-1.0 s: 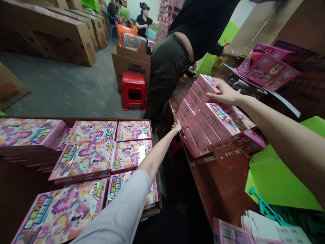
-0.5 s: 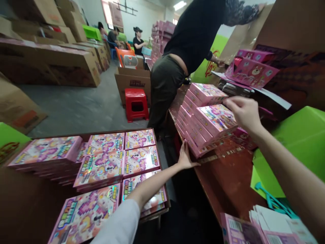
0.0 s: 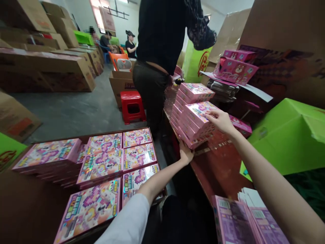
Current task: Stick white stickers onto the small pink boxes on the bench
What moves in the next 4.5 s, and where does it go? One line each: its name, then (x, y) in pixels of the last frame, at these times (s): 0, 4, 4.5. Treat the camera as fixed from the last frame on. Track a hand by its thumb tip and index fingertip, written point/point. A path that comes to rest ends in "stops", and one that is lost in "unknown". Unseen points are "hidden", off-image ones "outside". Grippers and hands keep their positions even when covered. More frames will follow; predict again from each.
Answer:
batch of small pink boxes: (198, 123) (232, 138) (233, 136)
right hand: (205, 115)/(205, 118) (229, 170)/(227, 157) (232, 165)/(227, 153)

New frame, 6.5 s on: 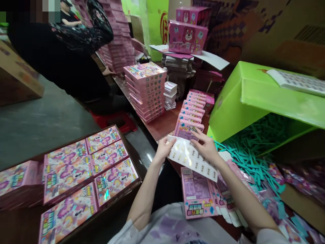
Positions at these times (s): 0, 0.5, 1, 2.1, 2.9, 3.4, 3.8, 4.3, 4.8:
white sticker sheet: (192, 158) (193, 159) (193, 159) (183, 155) (180, 158) (179, 157) (179, 155) (175, 149) (175, 150)
left hand: (177, 138)/(176, 139) (176, 144)/(175, 146) (176, 146)/(175, 148) (171, 146)/(170, 148) (166, 147)/(165, 147) (164, 146)/(163, 147) (162, 145)/(162, 145) (177, 145)/(171, 141) (173, 144)/(170, 142)
right hand: (192, 139)/(190, 132) (196, 120)/(197, 120) (192, 124)/(192, 123) (205, 134)/(203, 132) (191, 117)/(191, 116) (191, 116)/(191, 111) (184, 149)/(183, 145) (184, 143)/(181, 141) (197, 106)/(198, 106)

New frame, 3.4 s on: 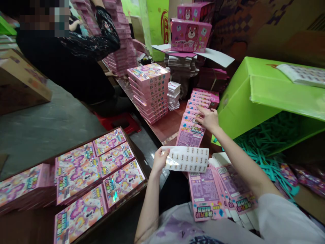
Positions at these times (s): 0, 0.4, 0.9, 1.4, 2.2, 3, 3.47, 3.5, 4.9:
white sticker sheet: (186, 159) (186, 158) (181, 151) (181, 151) (177, 151) (175, 148) stops
left hand: (170, 149)/(169, 149) (169, 148)/(168, 148) (183, 147)/(177, 143) (179, 146)/(176, 144) (175, 146)/(173, 145) (175, 144)/(171, 141) (174, 142)/(170, 140) (174, 142)/(170, 140) (173, 145)/(170, 143)
right hand: (197, 116)/(196, 111) (191, 151)/(189, 148) (191, 145)/(188, 143) (203, 106)/(203, 106) (197, 113)/(197, 113) (186, 143)/(186, 144) (187, 140)/(183, 134) (188, 139)/(183, 134) (200, 108)/(197, 99)

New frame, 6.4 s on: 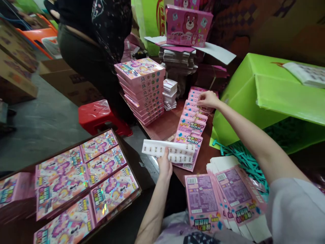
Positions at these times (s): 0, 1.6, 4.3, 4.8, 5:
white sticker sheet: (169, 151) (166, 151) (169, 158) (164, 150) (158, 151)
left hand: (167, 147)/(163, 145) (164, 147)/(159, 145) (161, 152)/(158, 151) (163, 146)/(158, 144) (158, 146)/(154, 145)
right hand: (198, 102)/(199, 101) (189, 134)/(188, 135) (191, 150)/(190, 150) (213, 86)/(214, 85) (203, 93)/(205, 92)

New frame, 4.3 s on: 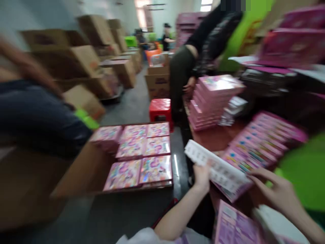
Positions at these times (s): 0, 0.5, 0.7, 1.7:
white sticker sheet: (217, 169) (212, 159) (205, 156) (201, 156)
left hand: (212, 159)/(206, 157) (213, 155)/(207, 150) (206, 152)/(202, 149) (203, 152)/(199, 150)
right hand: (251, 177)/(249, 176) (315, 117)/(316, 116) (286, 121)/(290, 120) (291, 116)/(303, 108)

